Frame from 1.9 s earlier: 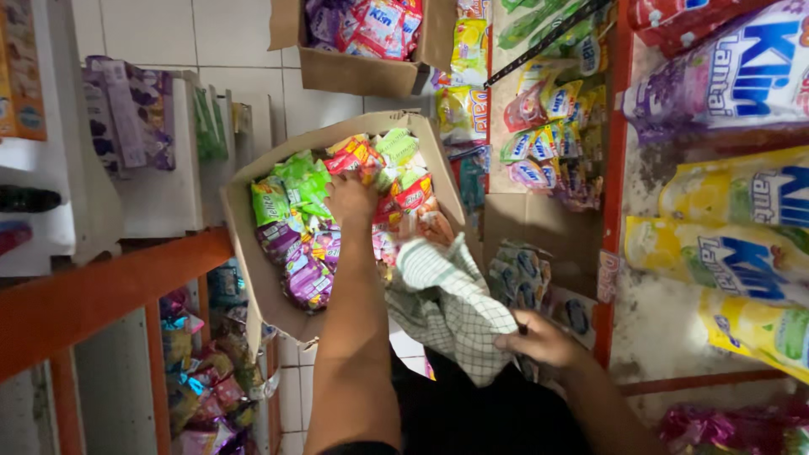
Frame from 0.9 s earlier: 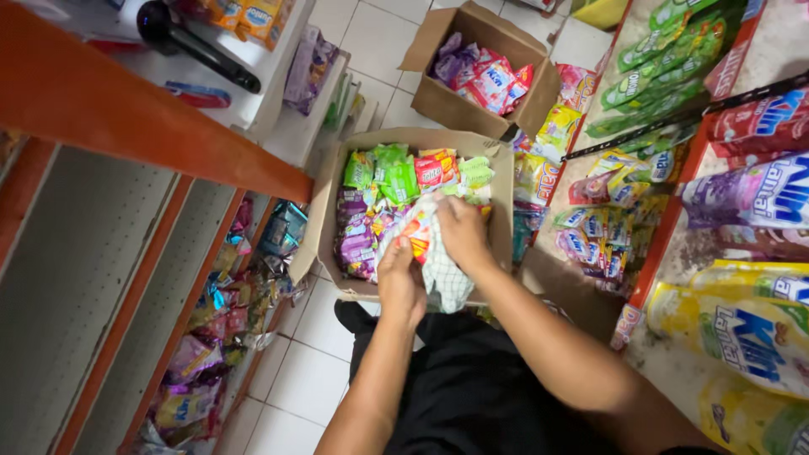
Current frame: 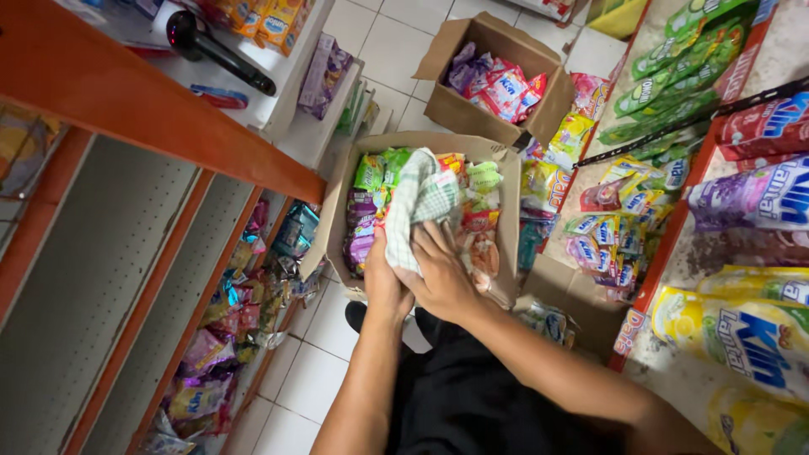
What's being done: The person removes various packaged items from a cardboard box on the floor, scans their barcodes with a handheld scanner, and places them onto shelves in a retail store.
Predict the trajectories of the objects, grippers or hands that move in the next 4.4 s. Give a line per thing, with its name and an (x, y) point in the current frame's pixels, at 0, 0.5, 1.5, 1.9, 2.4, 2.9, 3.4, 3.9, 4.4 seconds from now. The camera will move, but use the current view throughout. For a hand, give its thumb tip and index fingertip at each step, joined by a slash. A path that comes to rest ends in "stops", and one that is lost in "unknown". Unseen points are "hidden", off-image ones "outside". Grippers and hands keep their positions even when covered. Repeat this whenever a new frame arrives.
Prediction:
white and green checked cloth: (421, 202) (428, 282) (396, 268) stops
black handheld barcode scanner: (215, 51) (215, 51) (293, 119) (327, 149) (370, 248) (346, 212) (159, 55) hidden hidden
red Jelita soap packet: (382, 227) (360, 238) (249, 321) (218, 278) (287, 200) (257, 243) (242, 350) (232, 389) (145, 413)
left hand: (379, 229)/(403, 211) (322, 243)/(338, 222) (203, 327)/(225, 305) (199, 293)/(198, 269) (279, 211)/(267, 190) (243, 252)/(234, 234) (210, 357)/(244, 331) (202, 392)/(221, 361) (95, 445)/(124, 377)
right hand: (402, 270)/(405, 238) (420, 237)/(428, 221) (189, 66)/(190, 37) (347, 176)/(348, 155) (375, 280)/(380, 275) (361, 237)/(363, 225) (183, 76)/(182, 52) (161, 50)/(165, 28) (136, 47)/(137, 28)

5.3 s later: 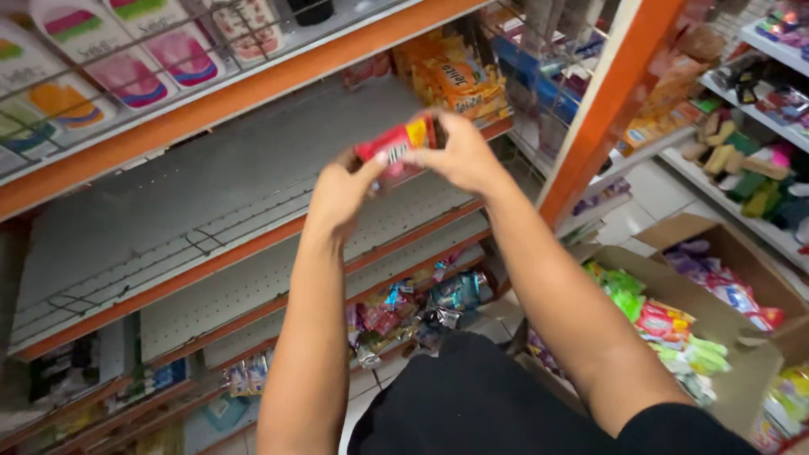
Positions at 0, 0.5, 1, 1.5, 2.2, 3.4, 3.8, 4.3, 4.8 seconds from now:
white and green checked cloth: (689, 377) (689, 377) (689, 377) (689, 377) (689, 377) (757, 441) (737, 414) (710, 387) (709, 397)
red Jelita soap packet: (397, 145) (356, 38) (357, 53) (368, 44) hidden hidden hidden hidden hidden
red Jelita soap packet: hidden hidden hidden hidden hidden hidden (676, 390) (706, 423) (684, 392)
left hand: (378, 153)/(384, 149) (346, 57)/(340, 37) (353, 60)/(342, 33) (357, 55)/(346, 34) (553, 266)/(549, 266) (621, 354)/(620, 347) (669, 396)/(671, 385) (708, 419)/(716, 415) (683, 381)/(688, 376)
right hand: (408, 158)/(413, 126) (379, 86)/(373, 75) (370, 85)/(366, 78) (362, 78)/(364, 80) (607, 335)/(611, 337) outside (727, 426)/(718, 417) (714, 386)/(715, 380) (704, 386)/(700, 383)

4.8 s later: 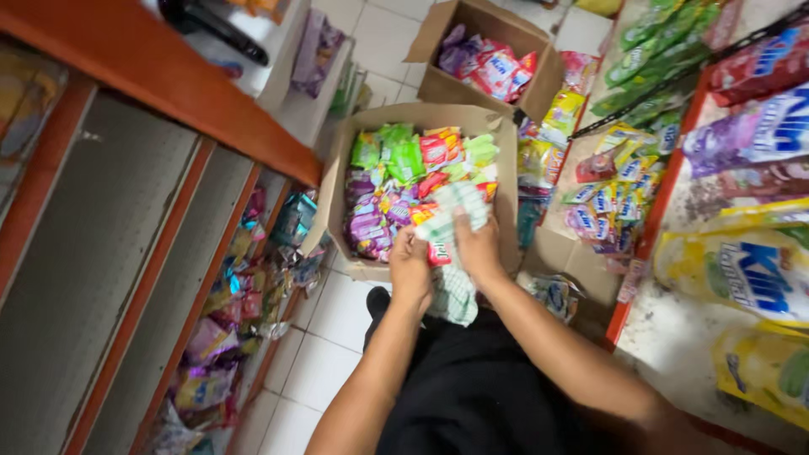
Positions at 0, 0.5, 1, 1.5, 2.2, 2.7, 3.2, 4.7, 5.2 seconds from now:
white and green checked cloth: (453, 227) (429, 256) (409, 231) (411, 233) (392, 255) stops
black handheld barcode scanner: (212, 25) (212, 25) (212, 25) hidden hidden (392, 127) (406, 224) (418, 170) (426, 204)
red Jelita soap packet: (434, 240) (410, 222) (388, 251) (336, 230) (262, 315) (238, 278) (323, 188) (355, 203) (338, 195)
left hand: (428, 232)/(430, 222) (400, 228)/(430, 219) (360, 236)/(406, 211) (305, 214)/(331, 205) (231, 319)/(237, 298) (202, 281)/(237, 235) (293, 202)/(309, 177) (343, 208)/(340, 187) (331, 202)/(319, 185)
right hand: (452, 211)/(454, 203) (424, 273)/(417, 247) (409, 246)/(405, 235) (443, 208)/(444, 166) (164, 76)/(173, 51) (400, 174)/(400, 156) (408, 273)/(412, 254) (398, 212)/(403, 195) (421, 246)/(428, 228)

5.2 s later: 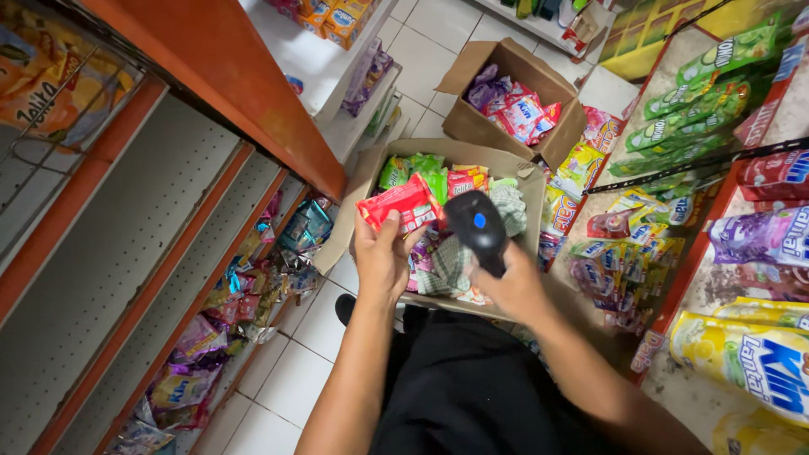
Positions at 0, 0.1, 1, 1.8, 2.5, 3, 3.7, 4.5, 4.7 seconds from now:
black handheld barcode scanner: (479, 230) (470, 243) (482, 203) (481, 200) (480, 205) (479, 203) (468, 254) (341, 67) (298, 36)
red Jelita soap packet: (399, 207) (399, 204) (417, 216) (428, 220) (436, 231) (436, 228) (408, 204) (337, 246) (309, 289)
left hand: (394, 212)/(383, 195) (388, 210)/(382, 193) (432, 226)/(412, 205) (437, 231)/(420, 209) (444, 246)/(424, 210) (445, 245)/(423, 212) (415, 216)/(388, 193) (326, 254)/(317, 249) (298, 297)/(284, 287)
right hand: (467, 269)/(475, 253) (462, 284)/(467, 264) (454, 235)/(471, 213) (453, 237)/(472, 209) (462, 250)/(464, 216) (464, 246)/(468, 213) (457, 292)/(463, 282) (357, 100)/(361, 76) (298, 61)/(298, 35)

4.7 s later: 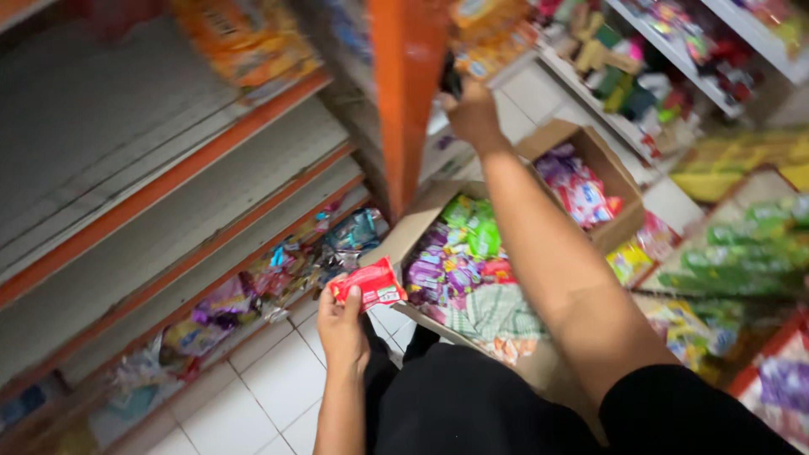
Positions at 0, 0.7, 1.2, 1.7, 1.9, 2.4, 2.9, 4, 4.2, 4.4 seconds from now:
white and green checked cloth: (496, 312) (496, 312) (496, 312) (496, 312) (496, 312) (496, 312) (496, 312) (496, 312) (556, 260) (566, 255)
black handheld barcode scanner: (451, 76) hidden hidden hidden hidden hidden hidden (438, 50) stops
red Jelita soap packet: (368, 284) (251, 286) (217, 259) (82, 150) outside outside outside hidden hidden hidden
left hand: (357, 287)/(348, 274) (228, 266)/(255, 246) (155, 239)/(243, 214) outside/(93, 136) outside outside outside (420, 301)/(418, 295) (442, 301)/(439, 295) (488, 268)/(485, 250)
right hand: (443, 94)/(453, 75) (434, 67)/(443, 71) (328, 218)/(332, 183) (98, 175)/(93, 128) (33, 20)/outside outside outside (472, 308)/(478, 307) (481, 301)/(487, 301) (503, 316)/(505, 317)

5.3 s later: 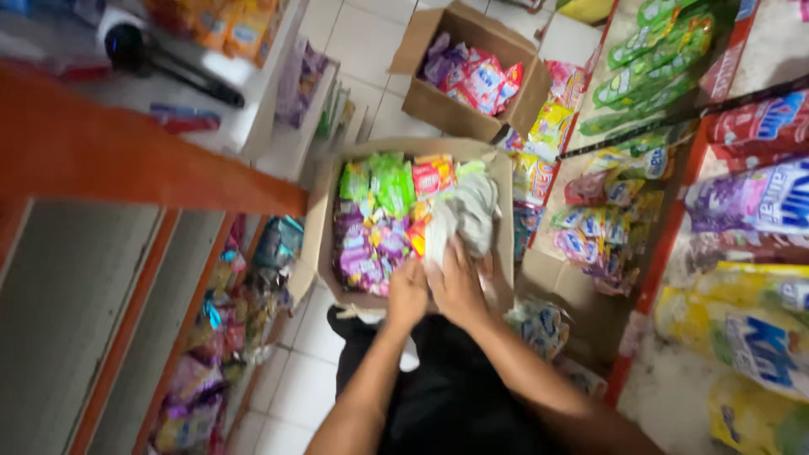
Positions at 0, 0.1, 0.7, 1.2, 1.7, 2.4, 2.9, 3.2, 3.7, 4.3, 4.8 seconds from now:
white and green checked cloth: (461, 215) (454, 219) (442, 250) (414, 274) (465, 253) (396, 264) stops
black handheld barcode scanner: (167, 63) (167, 63) (167, 63) (167, 63) (167, 63) (167, 63) (167, 63) (167, 63) (128, 72) (375, 244) (385, 253)
red Jelita soap packet: (417, 235) (409, 235) (411, 248) (422, 277) (423, 276) (370, 247) (339, 257) (277, 291) (266, 324) (270, 255) (298, 232)
left hand: (425, 262)/(434, 258) (419, 257)/(428, 260) (386, 248)/(405, 244) (399, 248)/(447, 279) (402, 293)/(420, 272) (350, 268)/(358, 252) (323, 293)/(315, 262) (258, 321)/(254, 299) (237, 357)/(235, 341) (256, 281)/(248, 261) (273, 256)/(282, 241)
right hand: (428, 260)/(444, 231) (427, 238)/(439, 216) (461, 197)/(445, 212) (427, 238)/(425, 238) (438, 195)/(453, 192) (399, 262)/(394, 227) (361, 247)/(347, 235) (206, 132)/(218, 116) (132, 120)/(160, 94) (389, 291)/(376, 251) (402, 296)/(395, 258)

